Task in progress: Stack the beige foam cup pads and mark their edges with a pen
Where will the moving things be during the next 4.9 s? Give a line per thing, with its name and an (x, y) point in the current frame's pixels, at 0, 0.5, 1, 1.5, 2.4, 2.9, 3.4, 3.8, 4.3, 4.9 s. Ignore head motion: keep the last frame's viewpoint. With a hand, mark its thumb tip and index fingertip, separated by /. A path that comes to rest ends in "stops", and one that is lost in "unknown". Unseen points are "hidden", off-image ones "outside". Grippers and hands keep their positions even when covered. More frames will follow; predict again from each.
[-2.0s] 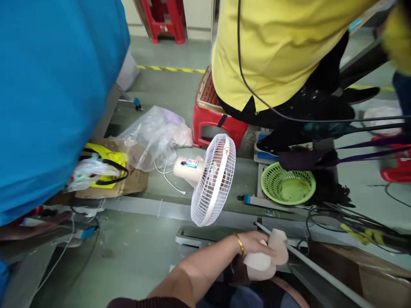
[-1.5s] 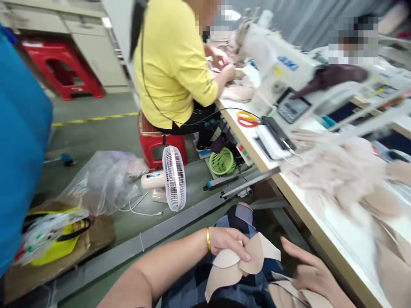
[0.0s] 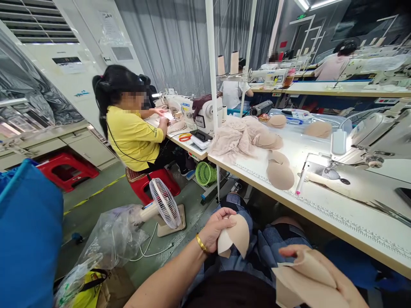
stack of beige foam cup pads: (234, 236) (226, 232) (235, 220) (227, 222) (218, 224) (240, 226) (239, 225) (239, 227) (252, 232) (239, 221)
bunch of beige foam cup pads: (307, 282) (249, 241) (258, 231) (267, 223) (247, 231) (254, 234) (255, 234) (262, 234) (259, 234) (255, 237)
left hand: (239, 223)/(235, 216) (235, 221)/(231, 217) (238, 210)/(237, 207) (232, 211)/(231, 210) (221, 218)/(215, 219) (243, 222)/(240, 220) (244, 235)/(239, 229) (240, 225)/(230, 222) (249, 226)/(250, 221) (238, 221)/(236, 228)
right hand: (286, 254)/(276, 249) (247, 240)/(248, 237) unknown

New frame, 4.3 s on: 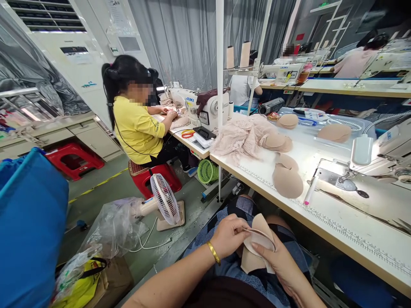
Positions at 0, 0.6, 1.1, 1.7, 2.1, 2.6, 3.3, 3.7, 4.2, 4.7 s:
stack of beige foam cup pads: (252, 241) (239, 228) (237, 229) (239, 236) (238, 229) (237, 221) (239, 232) (239, 236) (240, 235) (235, 231)
bunch of beige foam cup pads: (259, 245) (255, 247) (248, 251) (271, 258) (258, 260) (263, 263) (248, 248) (266, 267) hidden hidden
left hand: (249, 235)/(250, 230) (238, 228)/(234, 235) (234, 242)/(232, 235) (235, 224)/(240, 220) (248, 230)/(245, 221) (254, 246)/(249, 234) (233, 228)/(230, 222) (235, 228)/(237, 219) (245, 229)/(243, 231) (239, 233)/(230, 224)
right hand: (253, 239)/(254, 225) (250, 256)/(247, 245) (256, 238)/(249, 237) (265, 245)/(258, 241) (251, 250)/(246, 241) (258, 234)/(260, 235) (241, 256)/(243, 250) (259, 239)/(257, 239) (241, 248)/(238, 243) (239, 233)/(238, 226)

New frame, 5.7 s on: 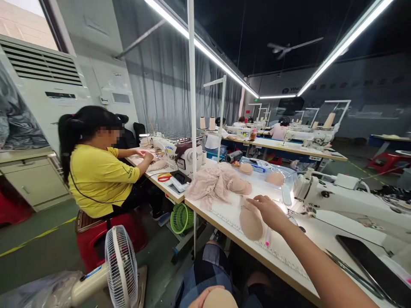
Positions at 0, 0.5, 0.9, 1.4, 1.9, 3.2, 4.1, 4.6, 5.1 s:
stack of beige foam cup pads: hidden hidden hidden (205, 272) outside outside outside outside outside
large beige foam cup pad pile: (251, 224) (251, 224) (249, 228) (222, 235) hidden hidden hidden hidden hidden
small beige foam cup pad: (251, 206) (251, 195) (246, 220) (235, 268) hidden hidden hidden hidden hidden
right hand: (253, 211)/(248, 203) (255, 204)/(254, 205) (256, 222)/(245, 224) (223, 255)/(226, 235) outside/(233, 306) (253, 295)/(243, 302) (249, 306)/(246, 305) outside outside

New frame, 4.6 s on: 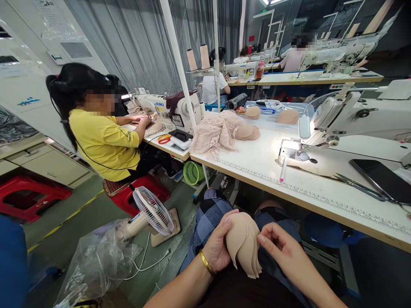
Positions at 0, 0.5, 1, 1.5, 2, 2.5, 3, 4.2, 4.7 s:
stack of beige foam cup pads: (243, 243) (246, 240) (245, 248) (250, 252) (251, 251) (249, 253) (246, 254) (247, 252) (244, 249)
white pen with pink cap: (283, 170) (283, 170) (274, 174) (292, 250) (292, 240) (271, 231) (266, 230) (266, 223) (263, 234)
left hand: (232, 220)/(236, 212) (231, 215)/(235, 211) (227, 215)/(239, 220) (231, 220)/(242, 217) (233, 217)/(244, 218) (236, 218)/(246, 217) (239, 221)/(249, 223) (226, 215)/(253, 227) (223, 217)/(254, 227)
right hand: (258, 233)/(260, 238) (261, 231)/(263, 237) (284, 169)/(281, 176) (274, 249)/(275, 244) (275, 235)/(276, 234) (259, 234)/(256, 226) (255, 235)/(249, 229) (261, 231)/(254, 214) (247, 255)/(253, 227)

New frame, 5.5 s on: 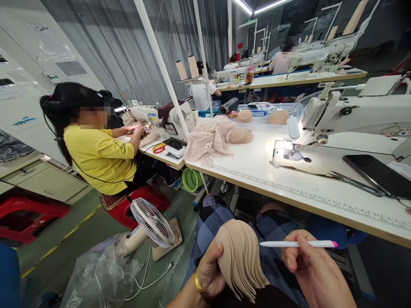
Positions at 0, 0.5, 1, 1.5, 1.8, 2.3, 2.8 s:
white pen with pink cap: (299, 244) (305, 248) (302, 252) (300, 254) (294, 252) (298, 254) (299, 255)
left hand: (223, 246)/(238, 226) (223, 242)/(241, 236) (223, 244)/(238, 237) (224, 244)/(243, 238) (225, 244)/(246, 239) (225, 244)/(242, 227) (227, 245)/(246, 237)
right hand: (300, 233)/(288, 244) (305, 238)/(291, 251) (301, 243)/(287, 252) (297, 244)/(284, 251) (293, 246)/(279, 250) stops

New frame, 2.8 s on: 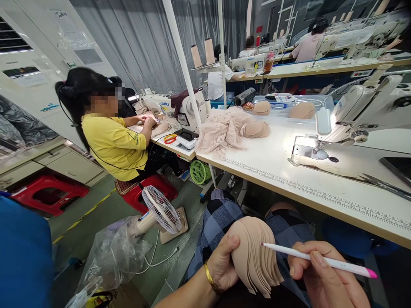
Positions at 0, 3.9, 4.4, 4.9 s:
stack of beige foam cup pads: (255, 253) hidden hidden (242, 244)
white pen with pink cap: (320, 259) hidden hidden (348, 241)

